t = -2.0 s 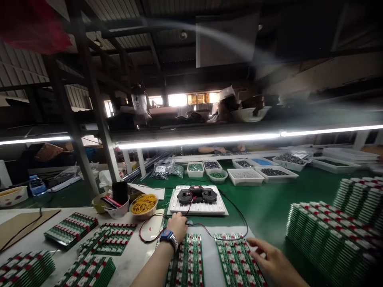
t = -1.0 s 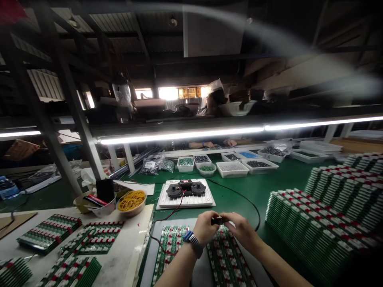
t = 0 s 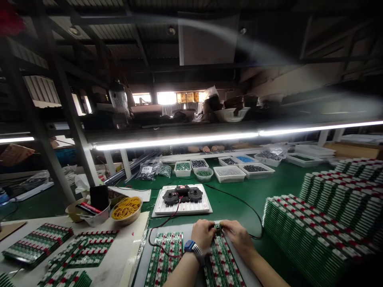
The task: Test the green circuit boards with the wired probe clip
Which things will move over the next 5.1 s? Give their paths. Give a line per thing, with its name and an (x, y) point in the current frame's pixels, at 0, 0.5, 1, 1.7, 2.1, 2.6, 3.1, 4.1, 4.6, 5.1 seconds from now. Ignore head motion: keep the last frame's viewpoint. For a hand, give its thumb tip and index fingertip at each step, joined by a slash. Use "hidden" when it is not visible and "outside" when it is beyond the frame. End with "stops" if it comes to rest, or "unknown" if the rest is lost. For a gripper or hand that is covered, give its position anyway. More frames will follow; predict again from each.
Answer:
left hand: (213, 229)/(216, 225) (214, 230)/(217, 226) (214, 230)/(216, 227) (210, 229)/(212, 226) (211, 230)/(212, 227) (211, 229)/(212, 226) (213, 228)/(214, 228) (213, 237)/(216, 232) stops
right hand: (225, 227)/(219, 225) (224, 228)/(218, 229) (224, 228)/(218, 228) (222, 229)/(216, 225) (221, 229)/(216, 226) (221, 230)/(216, 228) (224, 228)/(218, 225) (226, 237)/(215, 232) (225, 236)/(219, 233) (224, 236)/(219, 232)

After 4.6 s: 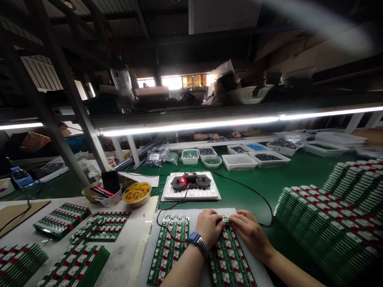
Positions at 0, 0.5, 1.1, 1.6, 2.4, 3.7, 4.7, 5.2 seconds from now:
wired probe clip: (226, 219) (225, 219) (227, 219) (230, 228) (227, 223) (228, 227) (231, 235) (228, 234)
left hand: (223, 223)/(226, 218) (223, 223)/(225, 218) (223, 222)/(225, 220) (226, 231)/(229, 228) (223, 228)/(226, 227) (226, 229)/(228, 228) (228, 238)/(232, 237) (223, 237)/(229, 236)
right hand: (234, 223)/(228, 220) (234, 223)/(228, 219) (234, 220)/(228, 218) (237, 230)/(231, 230) (239, 229)/(227, 221) (237, 230)/(230, 228) (243, 238)/(234, 238) (237, 239)/(227, 235)

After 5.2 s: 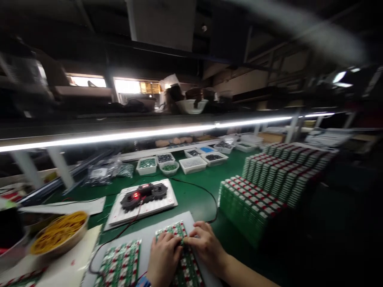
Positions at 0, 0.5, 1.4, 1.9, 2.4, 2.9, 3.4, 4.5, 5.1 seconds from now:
wired probe clip: (182, 241) (182, 243) (183, 240) (184, 240) (188, 248) (187, 249) (187, 247) (188, 246) (190, 251)
left hand: (177, 246)/(183, 242) (177, 246)/(180, 241) (181, 245)/(183, 245) (179, 243)/(183, 242) (183, 254)/(186, 251) (182, 255)/(186, 254) (182, 256)/(185, 251) (184, 251)/(186, 249) (185, 255)/(189, 253)
right hand: (189, 242)/(180, 242) (191, 242)/(186, 242) (192, 243)/(184, 238) (192, 238)/(187, 238) (196, 248)/(190, 249) (196, 249)/(187, 245) (196, 248)/(189, 241) (195, 251)/(190, 244) (196, 251)/(193, 251)

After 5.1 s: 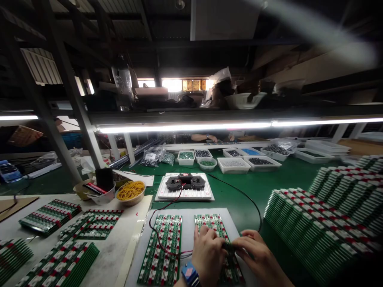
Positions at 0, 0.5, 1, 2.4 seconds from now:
left hand: (224, 248)/(227, 247) (227, 257)/(228, 253) stops
right hand: (236, 249)/(232, 248) (238, 256)/(231, 250) (238, 258)/(229, 249) (238, 259)/(232, 248)

